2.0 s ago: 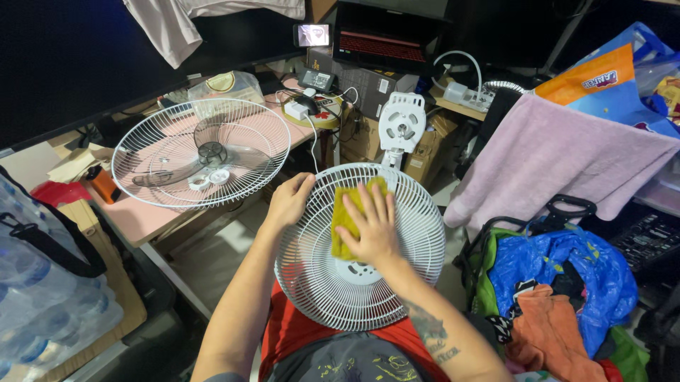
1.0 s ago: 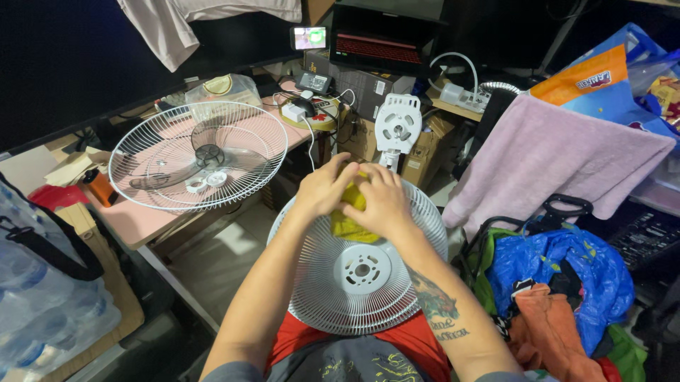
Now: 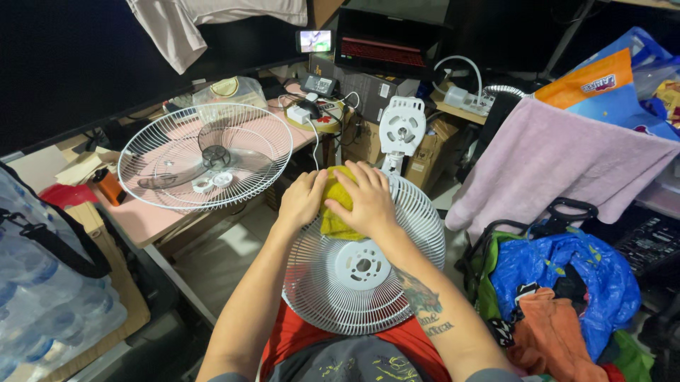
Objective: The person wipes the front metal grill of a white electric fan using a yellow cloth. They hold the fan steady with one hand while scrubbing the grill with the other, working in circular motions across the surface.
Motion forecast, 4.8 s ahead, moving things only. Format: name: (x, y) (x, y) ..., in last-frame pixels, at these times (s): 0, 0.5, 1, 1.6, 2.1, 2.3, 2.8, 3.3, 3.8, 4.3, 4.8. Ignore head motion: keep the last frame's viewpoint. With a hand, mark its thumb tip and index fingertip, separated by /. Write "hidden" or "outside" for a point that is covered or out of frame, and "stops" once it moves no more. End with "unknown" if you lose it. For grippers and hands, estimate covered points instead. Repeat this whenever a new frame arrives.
yellow cloth: (343, 205) (348, 247) (347, 201) (343, 205) (350, 221) (353, 245) (359, 201) (360, 234) (353, 202) (353, 192) (352, 193)
left hand: (323, 174)/(324, 177) (315, 181)/(310, 180) (318, 188)/(311, 184) (321, 177)/(316, 164) (343, 170)/(340, 166) (342, 173)/(338, 172) (337, 175)/(336, 172) (332, 172)/(331, 172) (333, 176)/(334, 174) (323, 173)/(322, 181) (324, 171)/(321, 181)
right hand: (329, 203)/(339, 172) (334, 262)/(342, 227) (333, 198)/(347, 167) (326, 203)/(338, 169) (336, 237)/(341, 205) (342, 258)/(349, 224) (351, 194)/(363, 166) (342, 248)/(347, 217) (336, 198)/(343, 171) (334, 213)/(345, 192) (337, 202)/(344, 193)

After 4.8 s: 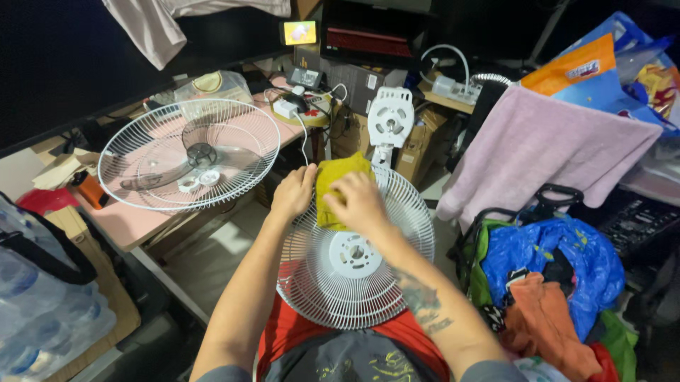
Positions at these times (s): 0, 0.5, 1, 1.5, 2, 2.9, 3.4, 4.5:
yellow cloth: (342, 189) (362, 180) (376, 192) (374, 203) (369, 204) (357, 194) (353, 237) (359, 214)
left hand: (313, 167)/(312, 177) (310, 170)/(307, 176) (320, 169)/(308, 166) (341, 155)/(329, 162) (356, 155)/(347, 166) (331, 165)/(328, 171) (312, 173)/(310, 173) (343, 157)/(337, 166)
right hand: (327, 198)/(334, 189) (379, 171)/(374, 167) (361, 196)/(361, 181) (356, 203)/(362, 173) (354, 187)/(360, 168) (338, 185)/(344, 163) (329, 250)/(334, 216) (336, 223)/(344, 194)

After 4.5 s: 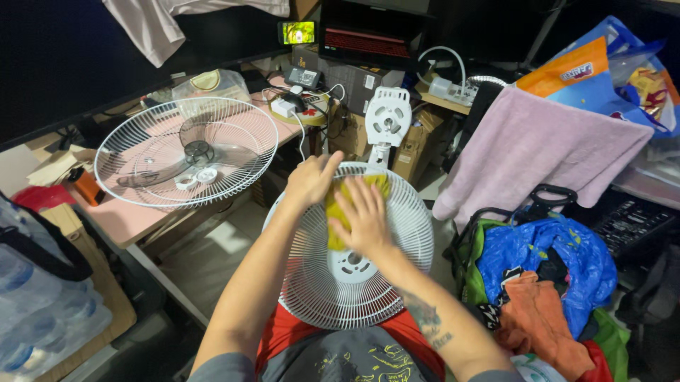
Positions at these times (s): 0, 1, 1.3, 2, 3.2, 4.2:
yellow cloth: (354, 210) (341, 196) (351, 210) (345, 213) (350, 184) (352, 229)
left hand: (337, 153)/(332, 162) (331, 155)/(326, 152) (341, 155)/(333, 154) (309, 168)/(308, 172) (289, 186)/(293, 184) (334, 164)/(328, 164)
right hand: (331, 219)/(339, 190) (329, 181)/(337, 161) (329, 219)/(339, 187) (324, 217)/(335, 184) (335, 169)/(348, 150) (335, 243)/(342, 210)

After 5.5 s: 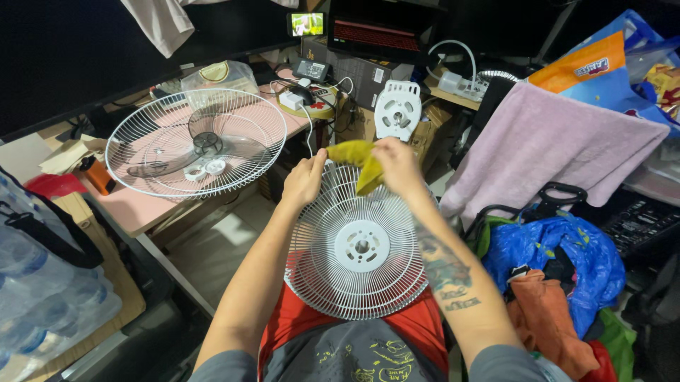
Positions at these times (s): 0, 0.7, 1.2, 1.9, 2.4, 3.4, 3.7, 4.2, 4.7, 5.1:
yellow cloth: (361, 163) (381, 179) (362, 189) (351, 184) (354, 219) (352, 188) (357, 194) (355, 199) (345, 191) (347, 211)
left hand: (322, 152)/(322, 171) (328, 152)/(326, 171) (325, 154)/(322, 169) (316, 167)/(316, 166) (309, 162)/(310, 171) (326, 153)/(327, 150) (344, 144)/(339, 158) (324, 155)/(320, 170) (306, 164)/(306, 174) (295, 171)/(298, 180)
right hand: (376, 150)/(372, 149) (382, 169)/(379, 167) (352, 197)/(356, 170) (327, 183)/(337, 155) (331, 236)/(341, 202) (333, 180)/(343, 158) (342, 207)/(350, 175) (335, 207)/(345, 173) (330, 197)/(340, 165) (332, 222)/(344, 188)

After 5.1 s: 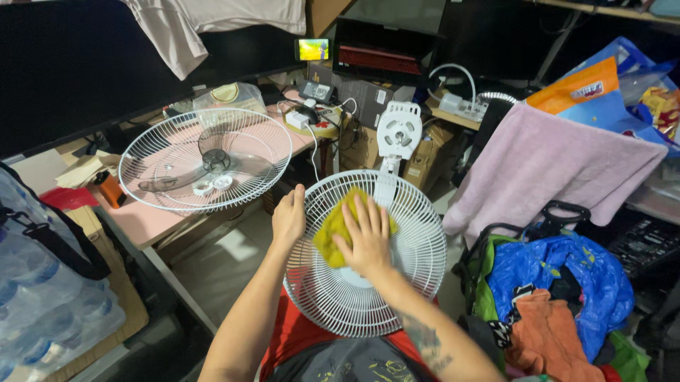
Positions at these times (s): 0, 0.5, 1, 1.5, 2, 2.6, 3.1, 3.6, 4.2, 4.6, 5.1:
yellow cloth: (350, 226) (348, 202) (346, 209) (347, 211) (346, 209) (345, 210) (349, 215) (355, 256) (354, 209) (351, 244) (350, 205)
left hand: (299, 187)/(302, 196) (317, 186)/(313, 189) (442, 259)/(440, 220) outside outside (511, 308)/(509, 289) (359, 149)/(362, 164) (356, 161)/(349, 175) (349, 169)/(343, 180) (344, 169)/(334, 181) (325, 180)/(324, 178)
right hand: (335, 237)/(346, 204) (335, 195)/(346, 172) (331, 206)/(342, 178) (333, 208)/(346, 178) (331, 207)/(344, 177) (332, 207)/(345, 179) (337, 212)/(351, 177) (342, 271)/(347, 240) (344, 205)/(356, 178) (336, 257)/(346, 222) (339, 201)/(346, 176)

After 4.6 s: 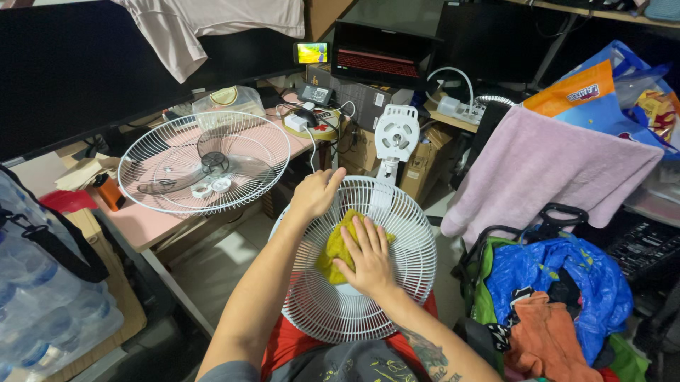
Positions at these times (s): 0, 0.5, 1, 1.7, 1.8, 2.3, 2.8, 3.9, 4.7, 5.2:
yellow cloth: (348, 246) (348, 207) (349, 243) (343, 215) (340, 227) (356, 221) (348, 204) (361, 217) stops
left hand: (342, 172)/(333, 184) (323, 183)/(322, 181) (315, 184)/(314, 185) (307, 187)/(307, 188) (306, 186)/(305, 187) (313, 186)/(314, 186) (304, 197)/(303, 196) (335, 174)/(331, 178) (329, 176)/(324, 181) (329, 175)/(323, 181)
right hand: (334, 259)/(344, 225) (337, 204)/(344, 179) (335, 254)/(345, 221) (322, 229)/(331, 191) (324, 246)/(331, 208) (341, 223)/(351, 192) (331, 189)/(343, 170) (353, 205)/(358, 181) (365, 204)/(374, 192) (361, 193)/(370, 180)

